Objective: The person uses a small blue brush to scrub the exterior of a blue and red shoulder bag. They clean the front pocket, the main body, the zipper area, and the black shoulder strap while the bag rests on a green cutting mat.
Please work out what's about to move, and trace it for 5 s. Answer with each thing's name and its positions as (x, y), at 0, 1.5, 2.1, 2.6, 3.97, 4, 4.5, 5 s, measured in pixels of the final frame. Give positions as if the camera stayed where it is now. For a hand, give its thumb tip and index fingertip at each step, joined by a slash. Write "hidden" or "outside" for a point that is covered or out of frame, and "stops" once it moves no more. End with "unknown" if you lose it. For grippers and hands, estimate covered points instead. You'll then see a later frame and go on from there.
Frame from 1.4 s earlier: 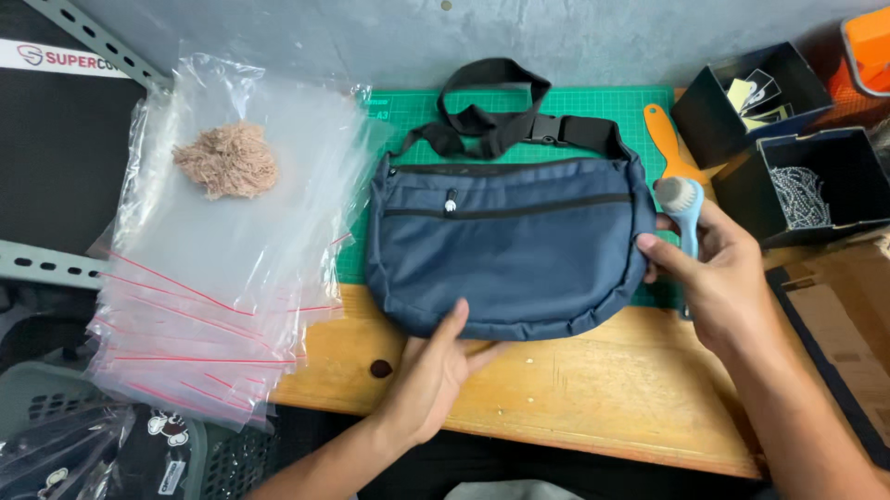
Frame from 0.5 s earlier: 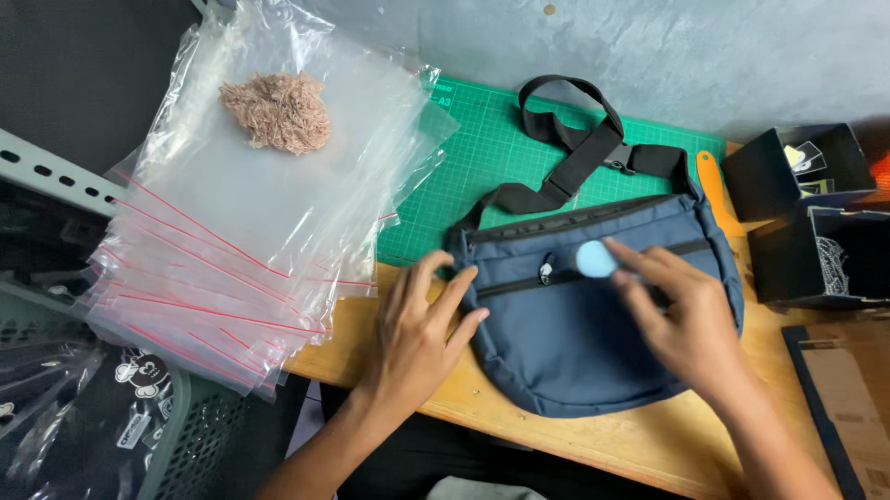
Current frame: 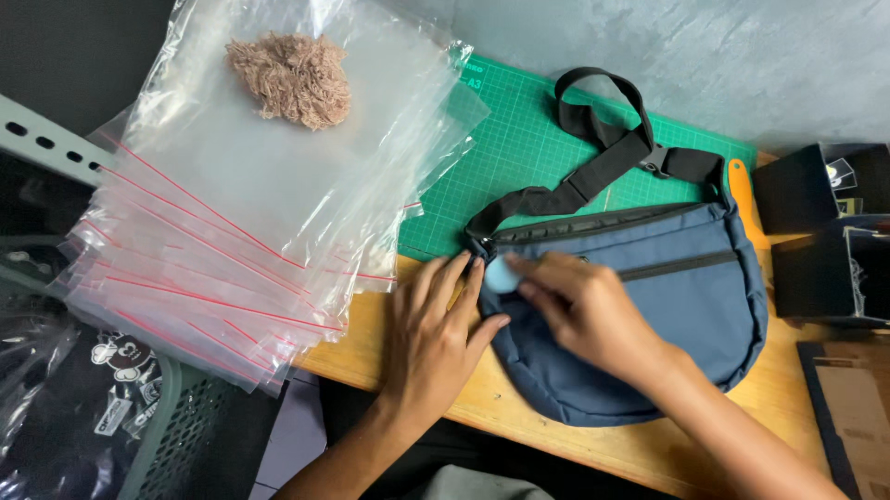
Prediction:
blue and red shoulder bag: (619, 311) (609, 305) (608, 305) (607, 304) (613, 304) (615, 307) (605, 318) (601, 325)
small blue brush: (523, 281) (620, 244) (722, 223) (676, 283) (530, 380) (545, 396) (610, 430) (690, 420)
left hand: (507, 319)/(480, 264) (484, 331)/(490, 274) (486, 333)/(511, 286) (491, 332)/(503, 297) (481, 350)/(476, 313) (482, 349)/(475, 313) (514, 422)/(531, 367) (509, 420)/(507, 424)
right hand: (522, 290)/(505, 258) (621, 250)/(616, 229) (718, 232)/(720, 212) (673, 291)/(671, 275) (534, 381)/(524, 382) (541, 397)/(531, 399) (617, 438)/(586, 427) (711, 431)/(676, 413)

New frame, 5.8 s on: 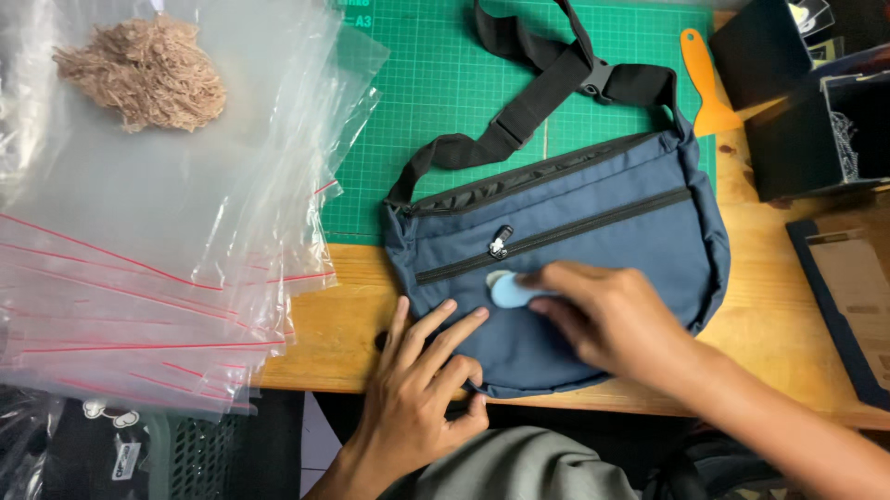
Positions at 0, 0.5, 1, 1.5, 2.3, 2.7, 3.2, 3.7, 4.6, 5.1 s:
blue and red shoulder bag: (559, 264) (558, 268) (552, 268) (559, 271) (554, 281) (552, 279) (550, 278) (548, 280) (466, 255) (448, 250)
small blue brush: (531, 293) (521, 249) (721, 292) (765, 286) (610, 153) (451, 181) (465, 213) (750, 88) (673, 182) (633, 213)
left hand: (476, 390)/(468, 385) (515, 359)/(516, 272) (526, 356)/(519, 268) (523, 362)/(516, 271) (521, 361)/(510, 275) (516, 363)/(499, 275) (517, 364)/(498, 273) (528, 359)/(495, 276) (597, 249)/(653, 179) (584, 250)/(570, 203)
right hand: (533, 304)/(526, 289) (521, 261)/(514, 244) (739, 310)/(721, 300) (791, 298)/(768, 298) (613, 167)/(611, 154) (456, 186)/(444, 173) (468, 218)/(457, 204) (758, 96)/(754, 83) (672, 189)/(670, 167) (631, 221)/(613, 199)

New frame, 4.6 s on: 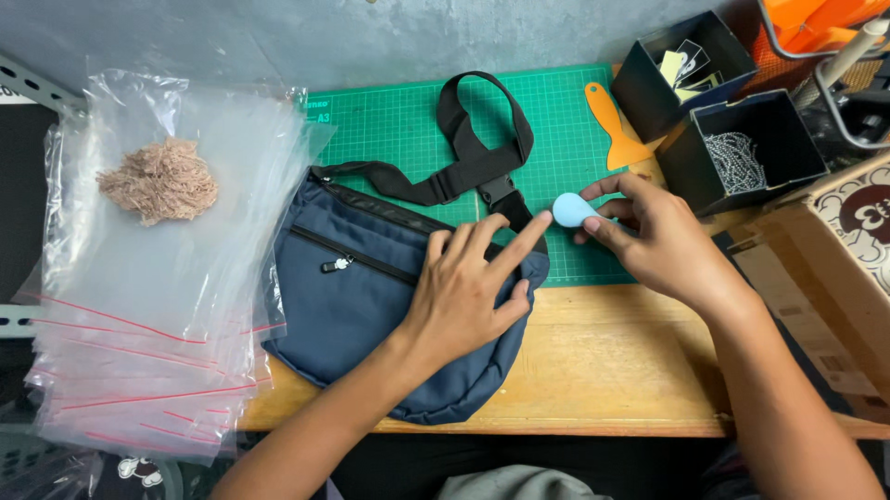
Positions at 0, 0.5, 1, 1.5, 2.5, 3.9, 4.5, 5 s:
small blue brush: (588, 215) (551, 247) (534, 239) (556, 247) (487, 176) (512, 200) (565, 209) (538, 275)
left hand: (522, 282)/(546, 216) (515, 285)/(497, 244) (515, 293)/(471, 186) (517, 294)/(468, 183) (515, 293)/(475, 193) (519, 291)/(462, 180) (522, 295)/(479, 187) (523, 299)/(477, 188)
right hand: (587, 221)/(584, 202) (548, 254)/(533, 236) (536, 241)/(521, 237) (560, 254)/(551, 251) (488, 177)/(477, 174) (517, 201)/(503, 197) (573, 214)/(557, 212) (538, 283)/(523, 286)

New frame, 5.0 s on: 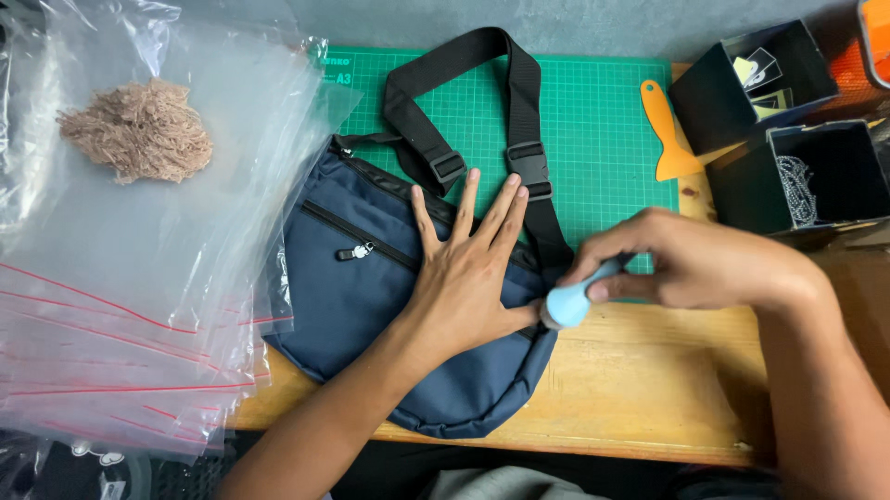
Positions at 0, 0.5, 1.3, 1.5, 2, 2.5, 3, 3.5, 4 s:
blue and red shoulder bag: (417, 294) (421, 303) (429, 307) (428, 310) (433, 319) (480, 280) (432, 312) (511, 307) (529, 291)
small blue brush: (584, 290) (629, 170) (636, 291) (638, 291) (564, 330) (422, 247) (352, 209) (744, 264) (662, 185)
left hand: (558, 310)/(525, 186) (564, 300)/(594, 271) (575, 336)/(576, 334) (565, 349)/(589, 333) (397, 198)/(391, 179) (334, 165)/(314, 141) (163, 117)/(201, 74) (329, 161)/(301, 111) (382, 191)/(367, 173)
right hand: (585, 300)/(564, 300) (631, 176)/(626, 157) (654, 298)/(635, 292) (681, 288)/(657, 305) (531, 355)/(543, 266) (427, 256)/(401, 192) (338, 207)/(288, 101) (733, 293)/(694, 252) (656, 185)/(644, 149)

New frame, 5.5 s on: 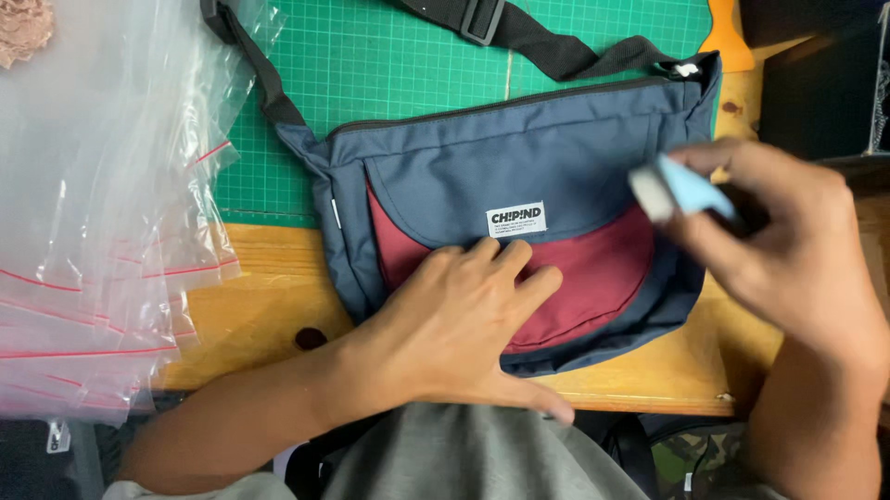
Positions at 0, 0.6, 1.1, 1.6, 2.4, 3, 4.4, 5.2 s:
blue and red shoulder bag: (512, 229) (520, 233) (502, 132) (499, 130) (501, 130) (493, 133) (504, 264) (496, 269)
small blue brush: (695, 197) (579, 408) (568, 324) (579, 334) (531, 240) (575, 249) (583, 113) outside
left hand: (574, 420)/(528, 294) (518, 334)/(518, 318) (515, 195)/(500, 206) (514, 188)/(500, 201) (498, 195)/(503, 193) (515, 245)/(521, 213) (315, 3)/outside (254, 45)/outside
right hand: (673, 205)/(667, 173) (582, 400)/(565, 373) (588, 307)/(555, 276) (578, 325)/(559, 283) (520, 244)/(532, 262) (576, 243)/(577, 247) (525, 84)/(549, 18) outside

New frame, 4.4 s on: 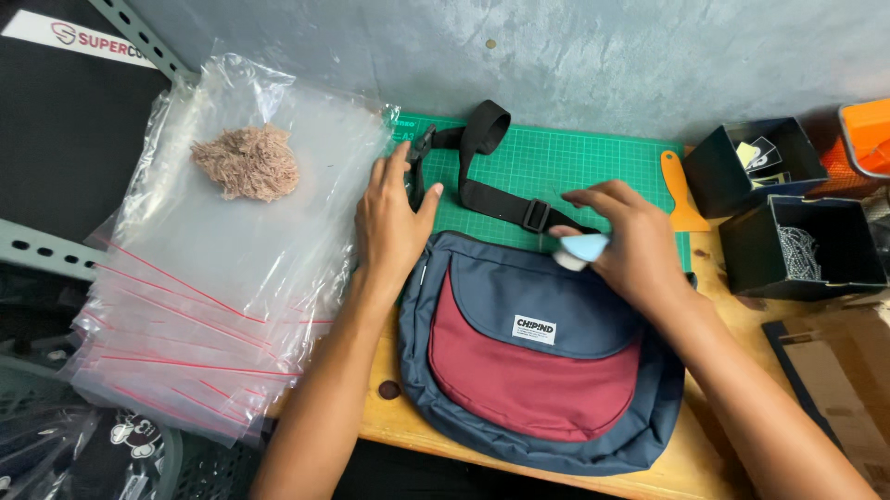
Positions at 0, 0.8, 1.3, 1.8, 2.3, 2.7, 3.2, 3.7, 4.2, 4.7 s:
blue and red shoulder bag: (540, 350) (533, 353) (530, 353) (509, 369) (519, 374) (519, 375) (511, 379) (511, 376) (510, 374) (514, 381)
small blue brush: (590, 249) (763, 186) (742, 189) (695, 198) (567, 170) (546, 181) (545, 170) (594, 143) (668, 160) (539, 261)
left hand: (435, 186)/(406, 141) (399, 204)/(405, 175) (442, 198)/(439, 187) (402, 201)/(401, 199) (425, 241)/(431, 220) (426, 238)/(433, 228) (434, 244)/(440, 226) (432, 248)/(438, 228) (393, 187)/(363, 129) (476, 195)/(488, 185)
right hand: (552, 230)/(565, 198) (723, 147)/(715, 149) (703, 150)/(717, 199) (666, 184)/(710, 158) (575, 174)/(567, 166) (552, 194)/(551, 178) (551, 183)/(541, 167) (594, 151)/(591, 133) (645, 175)/(663, 150) (545, 262)/(512, 232)

